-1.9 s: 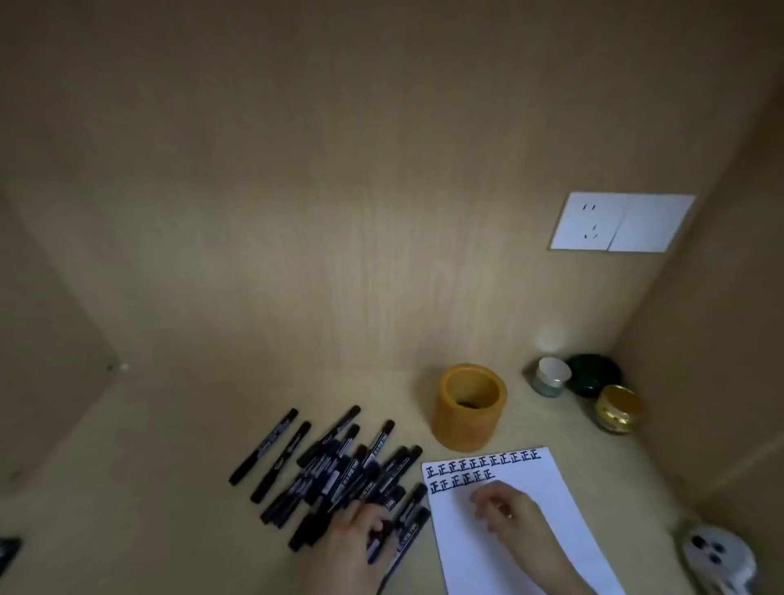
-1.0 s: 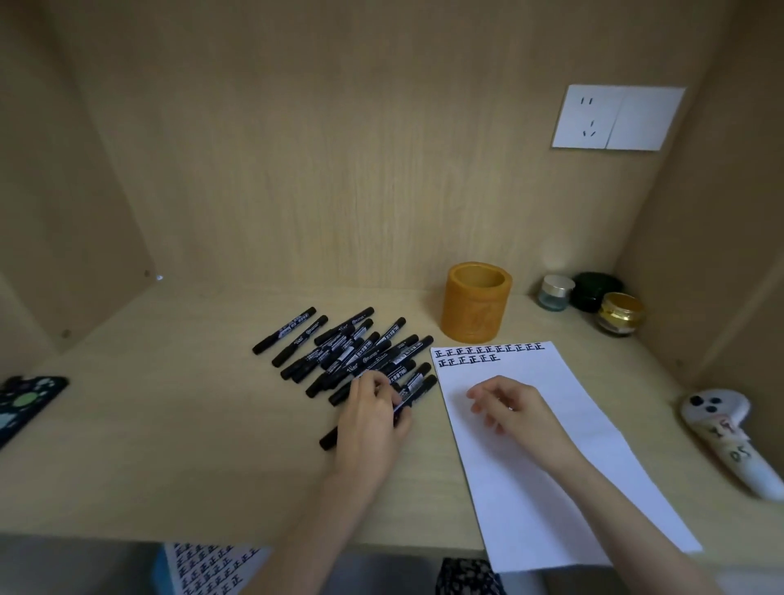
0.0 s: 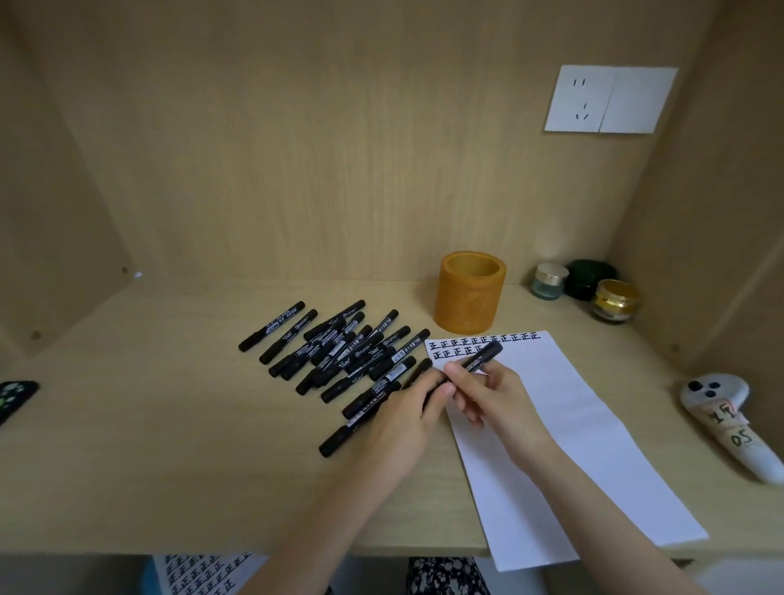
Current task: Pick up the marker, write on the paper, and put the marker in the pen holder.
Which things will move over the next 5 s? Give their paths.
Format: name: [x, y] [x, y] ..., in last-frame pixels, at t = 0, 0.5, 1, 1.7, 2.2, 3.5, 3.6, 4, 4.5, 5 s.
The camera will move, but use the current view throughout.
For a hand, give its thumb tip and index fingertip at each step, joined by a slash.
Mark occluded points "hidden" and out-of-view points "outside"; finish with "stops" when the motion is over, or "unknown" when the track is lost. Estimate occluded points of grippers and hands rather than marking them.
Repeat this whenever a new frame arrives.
black marker: [466, 368] [500, 340] [486, 331] [476, 340] [478, 339] [476, 341] [477, 342] [476, 341] [484, 337] [478, 335]
left hand: [451, 383]/[452, 396] [445, 384]/[452, 372] [436, 388]/[445, 379] [433, 396]/[447, 389] [431, 394]/[446, 387] [431, 402]/[447, 384] [431, 399]/[447, 383] [431, 401]/[447, 384] [433, 396]/[448, 380] [434, 377]/[424, 362]
right hand: [447, 360]/[450, 379] [485, 325]/[494, 351] [452, 327]/[470, 346] [448, 338]/[457, 351] [452, 337]/[460, 352] [448, 344]/[455, 355] [450, 343]/[456, 355] [449, 344]/[456, 356] [458, 338]/[466, 348] [460, 317]/[476, 341]

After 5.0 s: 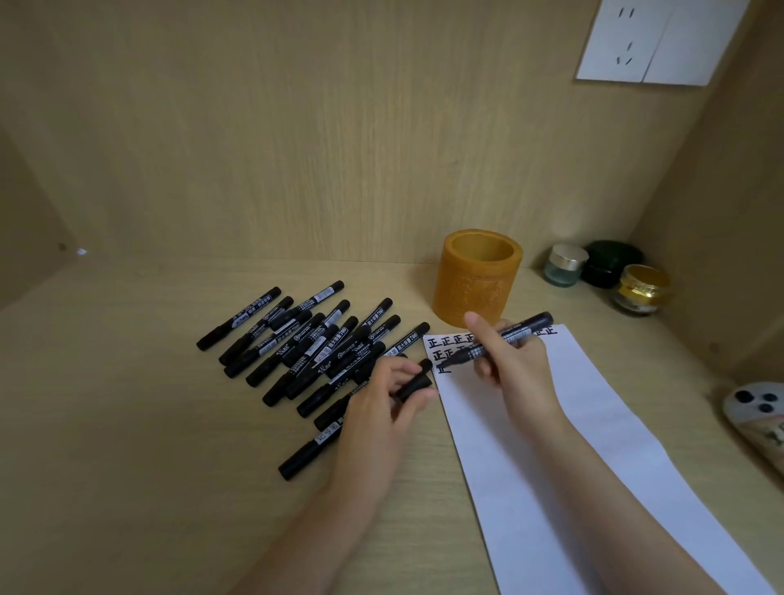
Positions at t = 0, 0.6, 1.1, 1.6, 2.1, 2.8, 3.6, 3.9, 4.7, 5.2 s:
black marker: [495, 341] [461, 367] [449, 361] [441, 360] [497, 208] [500, 245] stops
black marker: [423, 367] [423, 367] [420, 369] [419, 371] [417, 373] [431, 377] [440, 371] [477, 361] [504, 341] [501, 341]
left hand: [437, 391]/[424, 372] [443, 400]/[428, 393] [437, 389]/[426, 379] [435, 385]/[426, 371] [408, 415]/[418, 382] [434, 388]/[433, 361] [432, 390]/[436, 384] [430, 392]/[435, 376] [464, 433]/[474, 406] [463, 431]/[473, 403]
right hand: [469, 315]/[489, 345] [441, 347]/[466, 367] [444, 331]/[467, 388] [455, 361]/[454, 352] [494, 211]/[499, 207] [431, 333]/[428, 358] [446, 340]/[446, 355] [467, 334]/[476, 345] [471, 334]/[480, 352] [471, 333]/[481, 357]

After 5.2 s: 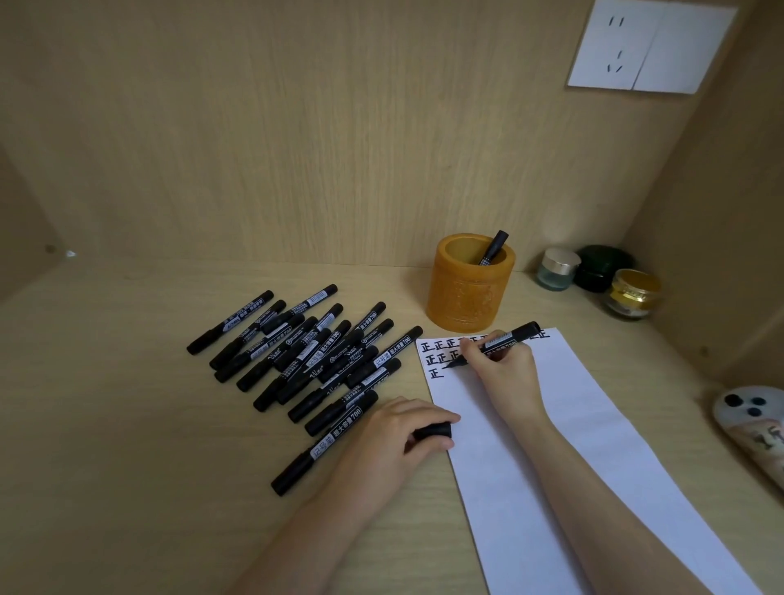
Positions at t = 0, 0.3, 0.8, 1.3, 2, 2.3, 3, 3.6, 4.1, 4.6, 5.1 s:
black marker: [494, 345] [494, 345] [498, 346] [496, 345] [496, 347] [495, 347] [511, 342] [475, 375] [453, 373] [436, 369] [500, 281]
left hand: [456, 436]/[465, 407] [456, 437]/[466, 407] [455, 434]/[465, 405] [454, 434]/[465, 406] [452, 435]/[464, 407] [452, 436]/[464, 407] [444, 420]/[454, 392] [441, 412]/[430, 397] [436, 410]/[430, 400] [424, 389]/[417, 381] [391, 396]/[397, 378]
right hand: [464, 337]/[473, 361] [464, 337]/[471, 359] [468, 342]/[474, 359] [467, 340]/[472, 359] [464, 344]/[469, 359] [464, 345]/[474, 362] [488, 312]/[484, 339] [456, 354]/[477, 376] [431, 354]/[456, 379] [446, 370]/[445, 344] [490, 287]/[496, 280]

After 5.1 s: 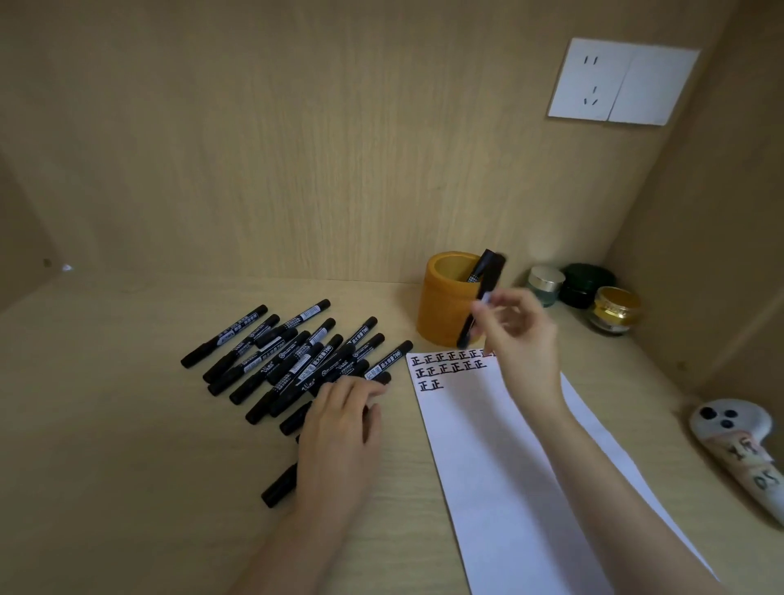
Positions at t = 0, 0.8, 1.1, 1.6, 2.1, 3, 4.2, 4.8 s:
black marker: [483, 298] [463, 263] [440, 263] stops
black marker: [284, 486] [288, 479] [370, 421] [389, 416] [412, 388] [428, 400] [493, 359] [492, 360]
left hand: [381, 409]/[387, 391] [375, 432]/[383, 406] [404, 409]/[405, 385] [420, 414]/[405, 381] [409, 400]/[407, 399] [425, 415]/[427, 412] [438, 451]/[458, 418] [438, 451]/[455, 415]
right hand: [475, 303]/[481, 297] [466, 265]/[476, 253] [448, 326]/[438, 330] [420, 387]/[412, 392] [441, 364]/[430, 367] [420, 382]/[425, 390] [459, 348]/[461, 366] [460, 350]/[464, 368]

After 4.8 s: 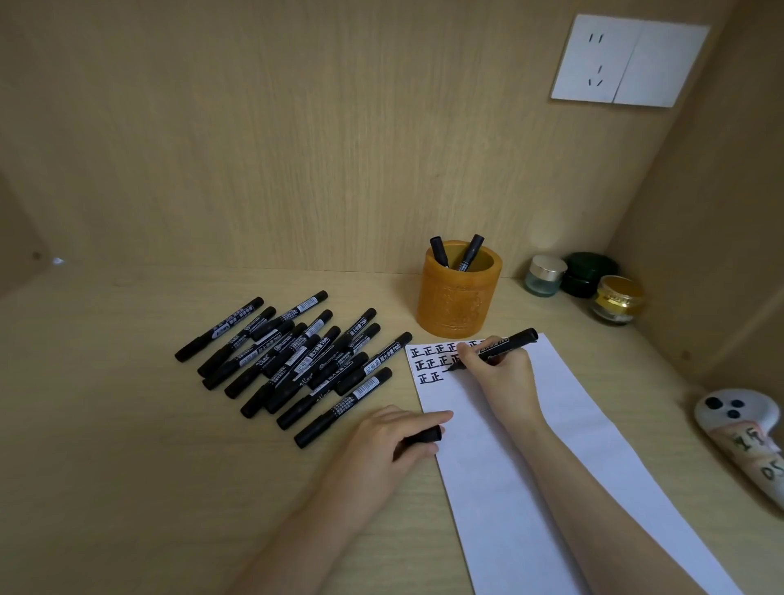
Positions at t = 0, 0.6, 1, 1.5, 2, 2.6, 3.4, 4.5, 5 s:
black marker: [494, 351] [495, 353] [495, 351] [492, 352] [494, 353] [499, 353] [490, 375] [427, 374] [427, 365]
left hand: [439, 445]/[456, 408] [438, 444]/[454, 406] [438, 443]/[454, 406] [439, 444]/[455, 406] [439, 443]/[455, 407] [438, 442]/[455, 406] [426, 419]/[418, 402] [408, 398]/[404, 387] [401, 394]/[398, 381]
right hand: [461, 342]/[464, 360] [463, 349]/[467, 366] [463, 346]/[466, 361] [458, 345]/[459, 363] [460, 348]/[464, 366] [468, 349]/[472, 366] [459, 354]/[485, 381] [438, 352]/[444, 405] [429, 376]/[431, 366]

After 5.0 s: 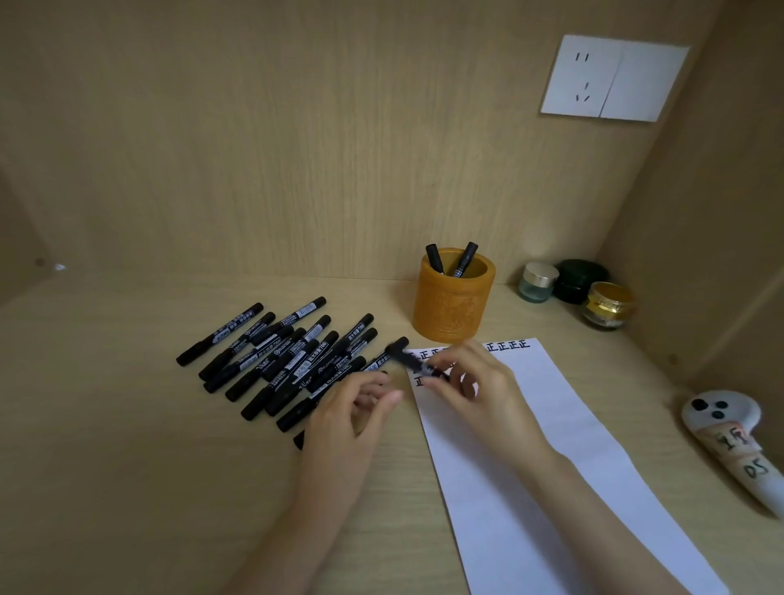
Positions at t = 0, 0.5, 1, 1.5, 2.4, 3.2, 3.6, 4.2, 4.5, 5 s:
black marker: [423, 367] [490, 227] [446, 256] stops
black marker: [301, 439] [365, 395] [380, 396] [402, 394] [415, 386] [498, 353] [501, 356] stops
left hand: [398, 396]/[395, 383] [367, 414]/[374, 390] [384, 404]/[391, 380] [406, 404]/[399, 381] [406, 400]/[412, 401] [430, 444]/[432, 416] [441, 453]/[451, 427] stops
right hand: [425, 378]/[426, 369] [486, 229]/[495, 224] [478, 256]/[487, 253] [406, 360]/[418, 383] [425, 353]/[422, 368] [467, 335]/[483, 360] [478, 343]/[490, 360] [477, 344]/[482, 358] [478, 345]/[485, 360] [482, 352]/[488, 365]

